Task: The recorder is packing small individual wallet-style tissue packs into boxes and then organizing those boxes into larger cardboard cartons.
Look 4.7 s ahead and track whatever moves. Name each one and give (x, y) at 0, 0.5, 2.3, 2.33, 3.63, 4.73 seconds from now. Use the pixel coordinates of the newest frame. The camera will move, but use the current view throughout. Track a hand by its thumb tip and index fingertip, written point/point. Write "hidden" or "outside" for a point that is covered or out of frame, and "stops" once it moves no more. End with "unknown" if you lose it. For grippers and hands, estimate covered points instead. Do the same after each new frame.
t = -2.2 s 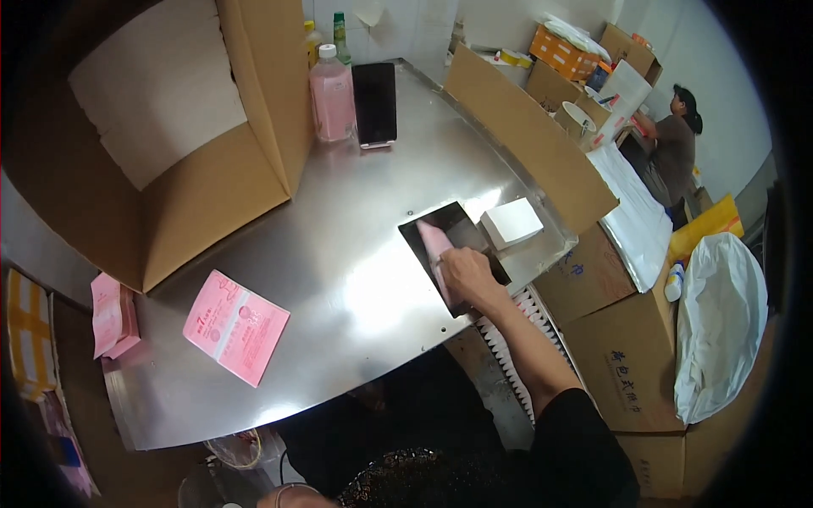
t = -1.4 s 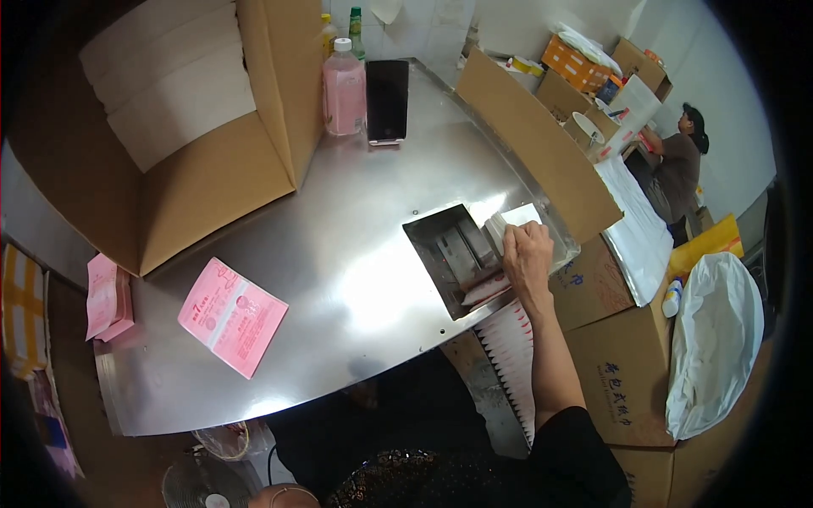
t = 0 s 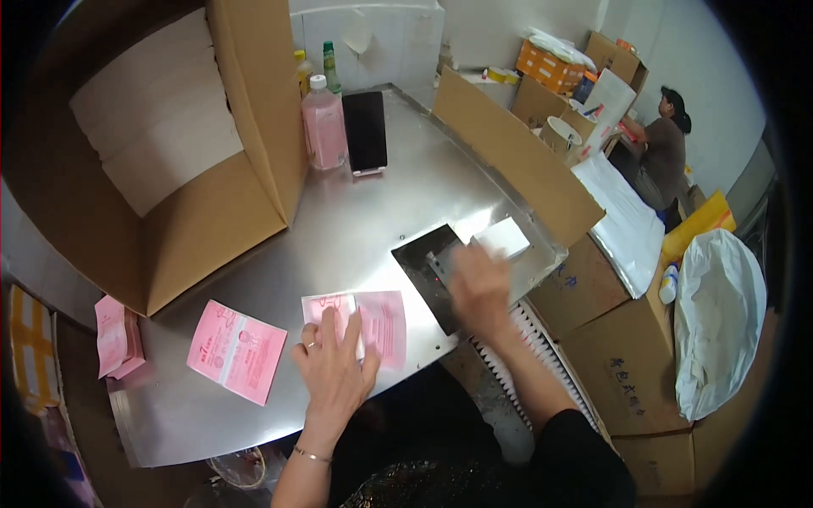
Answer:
pink tissue wallet wrapper: (356, 329) (397, 328) (379, 319) (382, 317) hidden hidden
pink tissue wallet wrapper: (236, 351) (236, 351) (236, 351) (236, 351) (378, 333) hidden
long row of finished tissue packs: (531, 359) (531, 359) (531, 359) (531, 359) (531, 359) (628, 443)
left hand: (381, 354)/(352, 319) (394, 356)/(377, 333) (387, 363)/(360, 321) (394, 357)/(366, 316) (373, 373)/(364, 332) (275, 343)/(257, 314)
right hand: (449, 279)/(451, 261) (496, 259)/(492, 239) (384, 339)/(373, 324) (381, 335)/(371, 321) (404, 371)/(389, 350) (516, 378)/(541, 350)

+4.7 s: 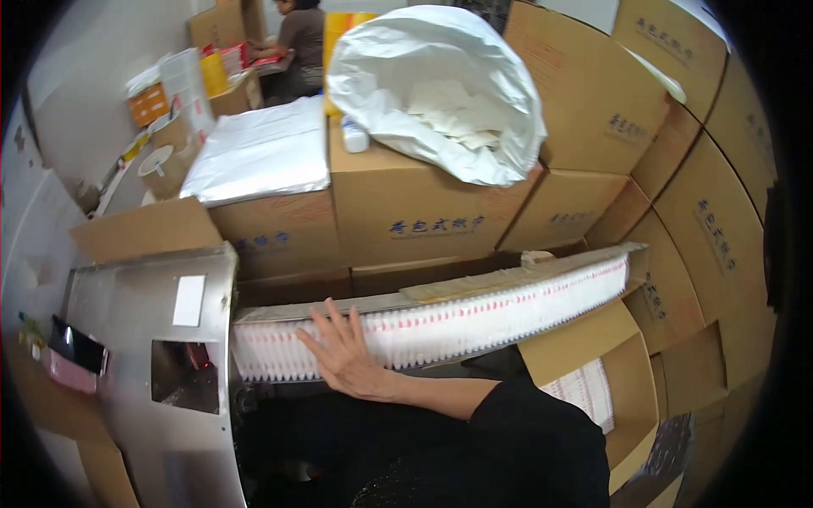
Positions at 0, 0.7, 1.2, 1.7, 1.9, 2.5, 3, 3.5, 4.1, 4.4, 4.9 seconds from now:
long row of finished tissue packs: (432, 330) (384, 360) hidden hidden hidden hidden hidden hidden (163, 476) stops
block of white folded tissues: hidden hidden hidden hidden hidden hidden hidden hidden (130, 441) (143, 455) (141, 470)
right hand: (322, 360)/(299, 329) (329, 360)/(306, 334) (114, 472)/(85, 464) unknown

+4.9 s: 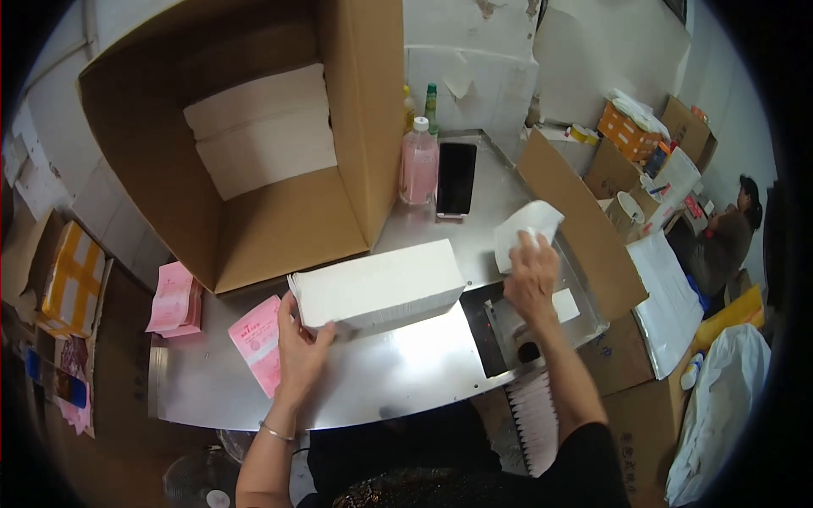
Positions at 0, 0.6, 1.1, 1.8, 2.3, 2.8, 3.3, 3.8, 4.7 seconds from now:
pink tissue wallet wrapper: (260, 343) (260, 343) (260, 343) (260, 343) (260, 343) (260, 343) (260, 343) (276, 338) (437, 362)
small stack of white tissues: (564, 305) (564, 305) (564, 305) (564, 305) (549, 328) (575, 292) (632, 319) hidden hidden
block of white folded tissues: (377, 287) (352, 293) (330, 282) (398, 255) (428, 233) (467, 229) (527, 217) stops
stack of white folded tissues: (527, 234) (523, 232) (523, 232) (515, 228) (520, 248) (551, 281) (566, 301) stops
stack of white folded tissues: hidden (473, 237) (486, 244) (486, 244) (486, 244) (519, 270) (551, 272) stops
stack of white folded tissues: hidden hidden (386, 272) (441, 246) (441, 246) (485, 250) (542, 244) stops
left hand: (333, 325)/(297, 292) (328, 312)/(297, 286) (362, 298)/(303, 264) (391, 257)/(393, 254) (415, 233)/(416, 237) (455, 235)/(454, 227) (473, 294)/(469, 269) (283, 357)/(262, 333) (421, 386)/(421, 357)
right hand: (509, 274)/(513, 256) (468, 278)/(469, 260) (388, 304)/(397, 278) (519, 236)/(523, 228) (528, 334)/(534, 318) (566, 299)/(555, 308) (619, 336)/(623, 327) (563, 310)/(566, 295) (433, 403)/(430, 384)

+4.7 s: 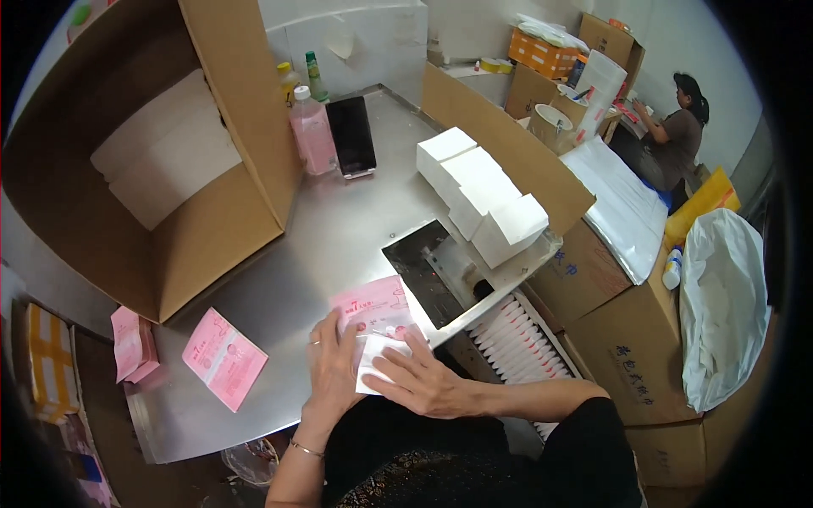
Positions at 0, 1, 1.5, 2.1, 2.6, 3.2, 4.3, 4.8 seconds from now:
pink tissue wallet wrapper: (377, 328) (393, 325) (388, 328) (387, 328) (377, 321) (449, 273) hidden hidden
pink tissue wallet wrapper: (225, 358) (225, 358) (225, 358) (225, 358) (225, 358) (220, 355) (373, 310) (362, 318)
left hand: (377, 356)/(366, 326) (394, 352)/(373, 328) (397, 352)/(378, 330) (392, 351)/(375, 328) (377, 355)/(365, 305) (228, 383)/(219, 368) (389, 351)/(367, 309) (379, 342)/(355, 322)
right hand: (395, 371)/(383, 353) (507, 231)/(507, 211) (512, 233)/(513, 215) (511, 231)/(509, 221) (382, 342)/(373, 324) (499, 235)/(501, 232) (380, 330)/(376, 317) (502, 234)/(507, 230)

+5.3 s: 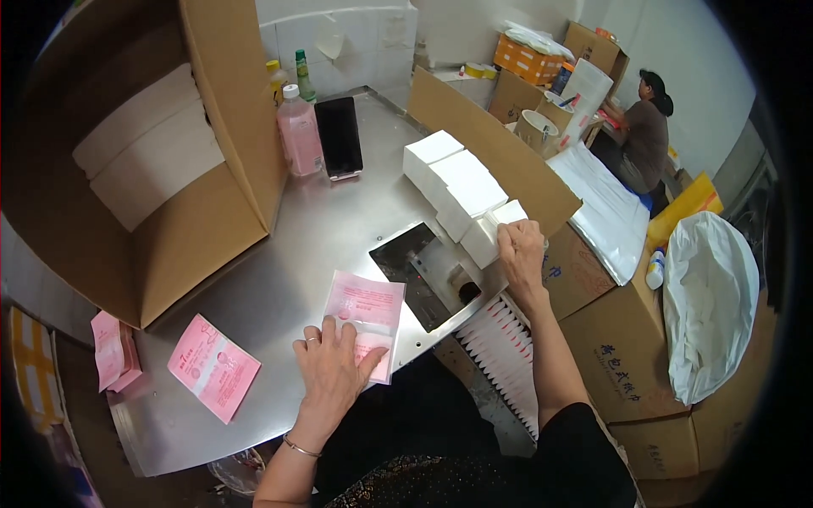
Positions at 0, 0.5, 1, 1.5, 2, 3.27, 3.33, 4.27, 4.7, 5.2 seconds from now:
pink tissue wallet wrapper: (363, 326) (366, 327) (424, 279) (424, 279) hidden hidden hidden hidden hidden hidden
pink tissue wallet wrapper: (213, 367) (213, 367) (210, 360) (318, 337) (363, 333) (367, 302) (378, 288) (453, 290) hidden hidden
pink tissue wallet wrapper: hidden hidden hidden (221, 365) (221, 365) (221, 365) (221, 365) (381, 335) (357, 323) (358, 325)
left hand: (375, 350)/(350, 333) (367, 362)/(357, 315) (233, 385)/(226, 372) (315, 367)/(322, 343) (372, 371)/(355, 334) (374, 366)/(361, 319) (370, 368)/(361, 319) (371, 366)/(371, 345) (372, 359)/(348, 323) (370, 348)/(342, 327)
right hand: (500, 237)/(498, 231) (373, 350)/(361, 337) (457, 264)/(459, 258) (494, 240)/(496, 236) (383, 368)/(372, 349) (373, 327)/(368, 308) (374, 293)/(372, 278) (474, 270)/(468, 246) (366, 346)/(358, 332) (487, 250)/(488, 239)

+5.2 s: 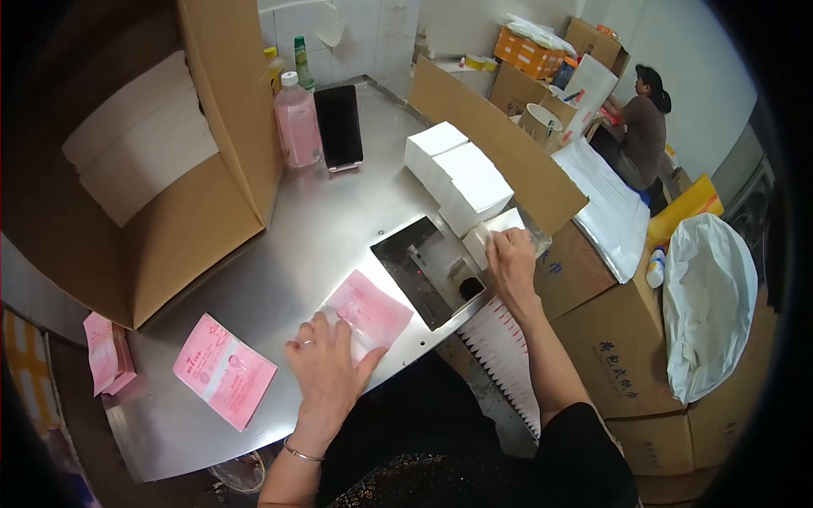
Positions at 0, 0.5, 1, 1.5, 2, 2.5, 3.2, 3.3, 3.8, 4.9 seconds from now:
pink tissue wallet wrapper: (360, 323) (379, 327) (424, 276) (424, 276) hidden hidden hidden hidden hidden hidden
pink tissue wallet wrapper: (225, 371) (225, 371) (220, 364) (362, 333) (372, 330) (372, 313) (386, 324) (388, 331) (409, 268) hidden
pink tissue wallet wrapper: hidden hidden hidden (227, 367) (227, 367) (227, 367) (227, 367) (227, 367) (227, 367) (290, 345)
left hand: (372, 347)/(343, 325) (378, 361)/(367, 313) (247, 393)/(240, 384) (362, 370)/(367, 357) (378, 362)/(384, 345) (383, 349)/(355, 308) (389, 355)/(375, 333) (386, 364)/(380, 333) (356, 378)/(355, 353) (308, 379)/(308, 369)
right hand: (489, 246)/(491, 234) (377, 338)/(370, 323) (452, 274)/(453, 265) (489, 244)/(493, 233) (495, 244)/(493, 225) (367, 330)/(364, 317) (493, 250)/(492, 233) (448, 300)/(440, 280) (412, 283)/(411, 278) (500, 251)/(496, 232)

